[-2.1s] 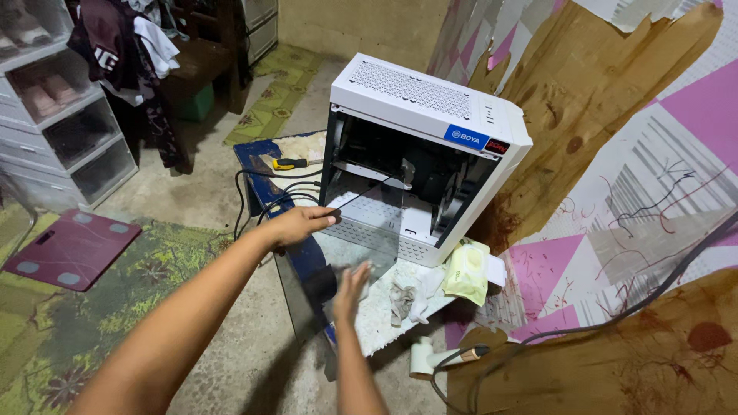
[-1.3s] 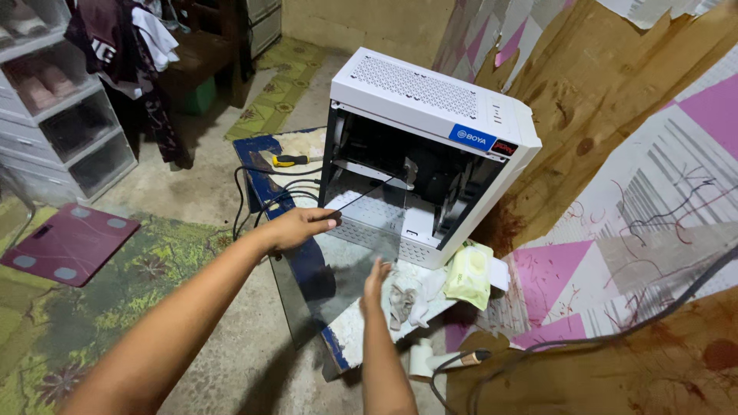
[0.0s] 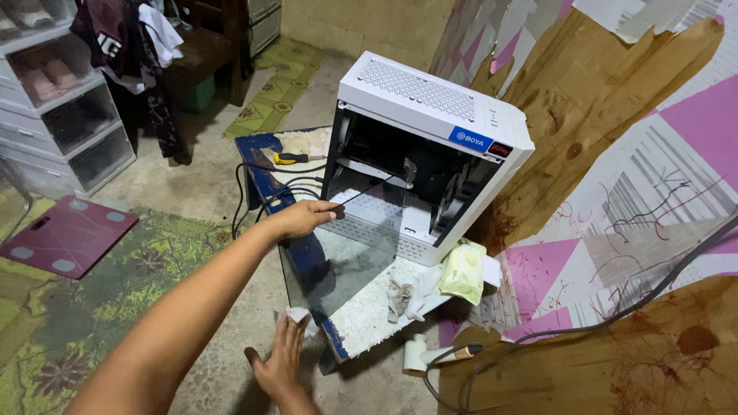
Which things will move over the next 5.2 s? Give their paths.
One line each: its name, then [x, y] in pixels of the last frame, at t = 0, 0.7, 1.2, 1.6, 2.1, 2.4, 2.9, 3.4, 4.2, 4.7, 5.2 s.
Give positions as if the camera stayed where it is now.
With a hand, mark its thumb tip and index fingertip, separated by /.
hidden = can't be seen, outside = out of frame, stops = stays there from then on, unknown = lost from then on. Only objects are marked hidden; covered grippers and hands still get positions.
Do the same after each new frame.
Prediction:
white cleaning wipe: [299, 320] [305, 368] [338, 304] [328, 266] [336, 253] [341, 250] [336, 255] [340, 222] [332, 225] [400, 179] [334, 221]
left hand: [333, 218]/[341, 214] [335, 218]/[340, 212] [336, 216]/[343, 211] [334, 210]/[340, 213] [330, 201]/[340, 214] [330, 202]/[340, 214] [329, 203]/[338, 217] [330, 207]/[329, 220] [336, 210]/[339, 214] [321, 235]/[342, 212] [321, 234]/[340, 217]
right hand: [245, 349]/[291, 314] [320, 341]/[316, 333] [364, 301]/[354, 286] [328, 270]/[331, 257] [347, 250]/[345, 239] [346, 248]/[350, 243] [329, 259]/[344, 243] [320, 229]/[351, 213] [319, 240]/[337, 217] [389, 186]/[401, 172] [324, 235]/[340, 213]

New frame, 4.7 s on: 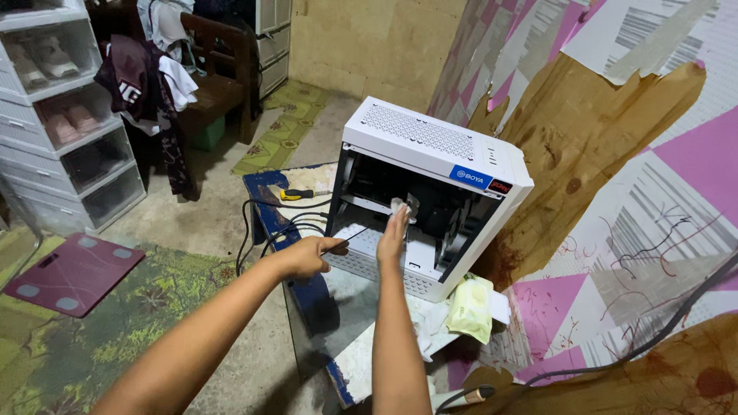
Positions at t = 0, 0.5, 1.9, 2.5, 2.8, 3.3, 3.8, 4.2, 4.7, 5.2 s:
white cleaning wipe: [402, 212] [337, 257] [339, 264] [311, 283] [305, 292] [304, 293] [356, 274] [303, 323] [304, 313] [324, 341]
left hand: [324, 271]/[345, 247] [324, 270]/[343, 252] [343, 227]/[357, 247] [339, 217]/[360, 243] [338, 216]/[361, 245] [339, 215]/[361, 244] [342, 262]/[360, 242] stops
right hand: [391, 219]/[402, 205] [327, 272]/[343, 249] [321, 285]/[344, 256] [276, 306]/[304, 273] [270, 319]/[296, 285] [270, 319]/[299, 285] [332, 282]/[360, 267] [252, 346]/[303, 313] [251, 337]/[305, 306] [298, 343]/[327, 339]

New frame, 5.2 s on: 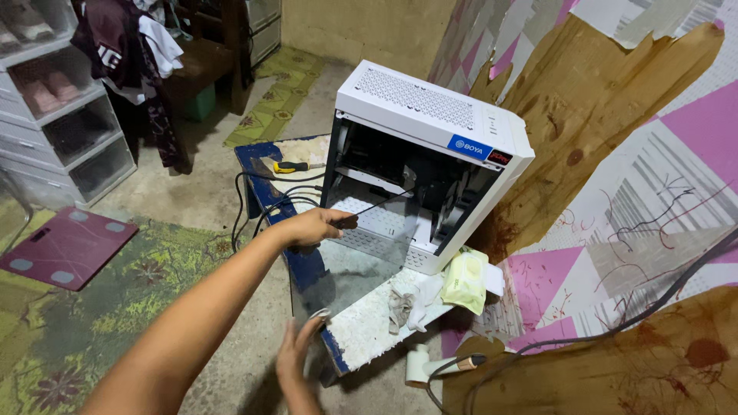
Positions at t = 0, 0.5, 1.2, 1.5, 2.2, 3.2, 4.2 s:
white cleaning wipe: [319, 318] [324, 310] [372, 259] [382, 250] [369, 259] [383, 252] [340, 256]
right hand: [293, 320]/[323, 316] [294, 317]/[323, 311] [352, 260]/[374, 255] [366, 248]/[387, 244] [350, 260]/[372, 251] [362, 250]/[384, 247] [309, 274]/[344, 251]

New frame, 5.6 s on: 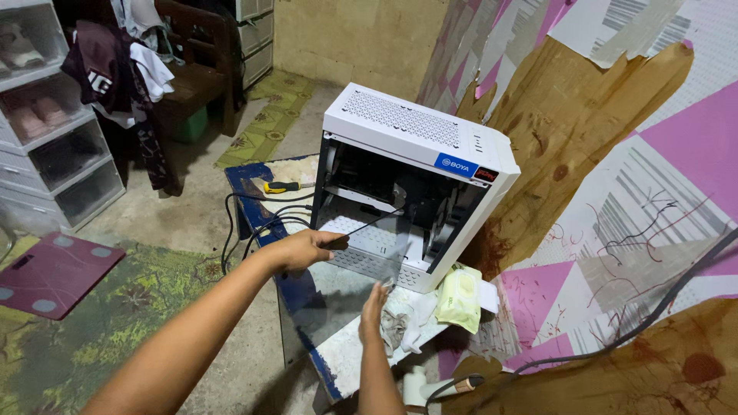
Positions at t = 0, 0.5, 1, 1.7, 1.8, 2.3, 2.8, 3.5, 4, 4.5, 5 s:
tinted glass side panel: [341, 286] [342, 286] [342, 285] [342, 287] [341, 287] [335, 303] [359, 319] [319, 353] [321, 328] [314, 298] [317, 289]
white cleaning wipe: [384, 290] [399, 272] [409, 212] [382, 291] [365, 290] [358, 299] [348, 312] [397, 317] [413, 291] [432, 267] [383, 215]
left hand: [330, 259]/[344, 242] [330, 261]/[347, 240] [327, 261]/[345, 242] [331, 258]/[346, 241] [332, 258]/[346, 241] [336, 266]/[352, 246] [376, 270]/[384, 264] [303, 244]/[275, 235] [242, 246]/[263, 269] [229, 240]/[267, 257] [254, 245]/[286, 257]
right hand: [380, 282]/[386, 284] [401, 267]/[402, 268] [395, 217]/[413, 209] [371, 285]/[383, 286] [349, 286]/[370, 281] [268, 307]/[322, 286] [323, 343]/[352, 312] [397, 335]/[415, 293] [422, 299]/[425, 277] [432, 262]/[438, 255] [370, 219]/[390, 201]

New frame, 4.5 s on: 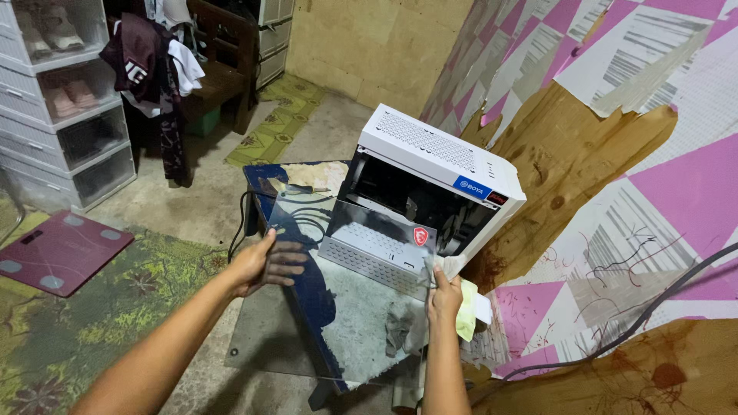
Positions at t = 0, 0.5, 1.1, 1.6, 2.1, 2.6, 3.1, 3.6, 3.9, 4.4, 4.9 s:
tinted glass side panel: [334, 288] [344, 279] [331, 274] [331, 262] [331, 255] [320, 254] [305, 246] [303, 246] [313, 244] [330, 280] [380, 250]
white cleaning wipe: [437, 271] [402, 221] [401, 234] [293, 326] [388, 299] [261, 312] [334, 337] [418, 276] [422, 278] [439, 236] [490, 236]
left hand: [271, 229]/[299, 248] [295, 235]/[318, 249] [290, 231]/[311, 245] [269, 220]/[297, 230] [265, 217]/[295, 228] [245, 220]/[282, 230] [205, 221]/[251, 226] [203, 225]/[250, 228] [213, 224]/[253, 227] [249, 239]/[275, 249] [317, 215]/[319, 223]
right hand: [438, 267]/[443, 261] [390, 223]/[409, 209] [388, 240]/[400, 226] [292, 341]/[284, 312] [377, 304]/[387, 283] [246, 336]/[245, 303] [344, 352]/[338, 330] [420, 283]/[430, 266] [424, 279]/[422, 265] [441, 238]/[441, 223] [486, 234]/[486, 226]

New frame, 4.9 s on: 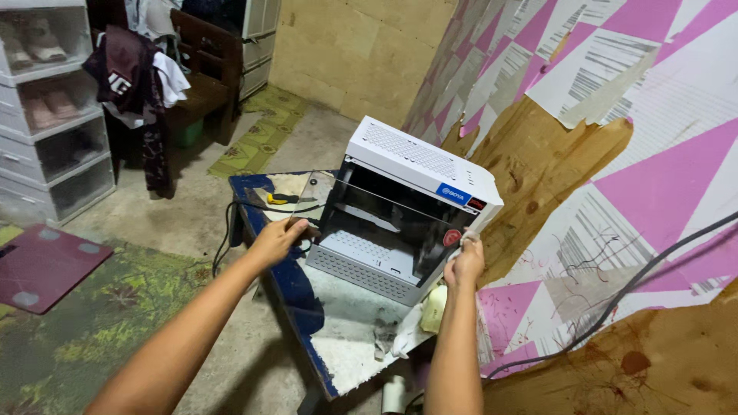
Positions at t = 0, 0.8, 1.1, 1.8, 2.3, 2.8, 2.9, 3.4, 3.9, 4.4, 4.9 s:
white cleaning wipe: [468, 240] [450, 255] [445, 254] [442, 256] [430, 217] [440, 208] [433, 208] [446, 212] [398, 189] [358, 174] hidden
left hand: [304, 223]/[307, 231] [314, 225]/[311, 227] [313, 228]/[309, 230] [331, 200]/[323, 203] [328, 202]/[320, 209] stops
right hand: [464, 238]/[465, 231] [453, 252]/[453, 244] [450, 251]/[449, 245] [447, 251]/[449, 246] [445, 216]/[441, 209] [453, 209]/[449, 193] [447, 207]/[443, 193] [453, 206]/[454, 197] [409, 190]/[412, 178] [366, 174]/[367, 163] [394, 169]/[390, 158]

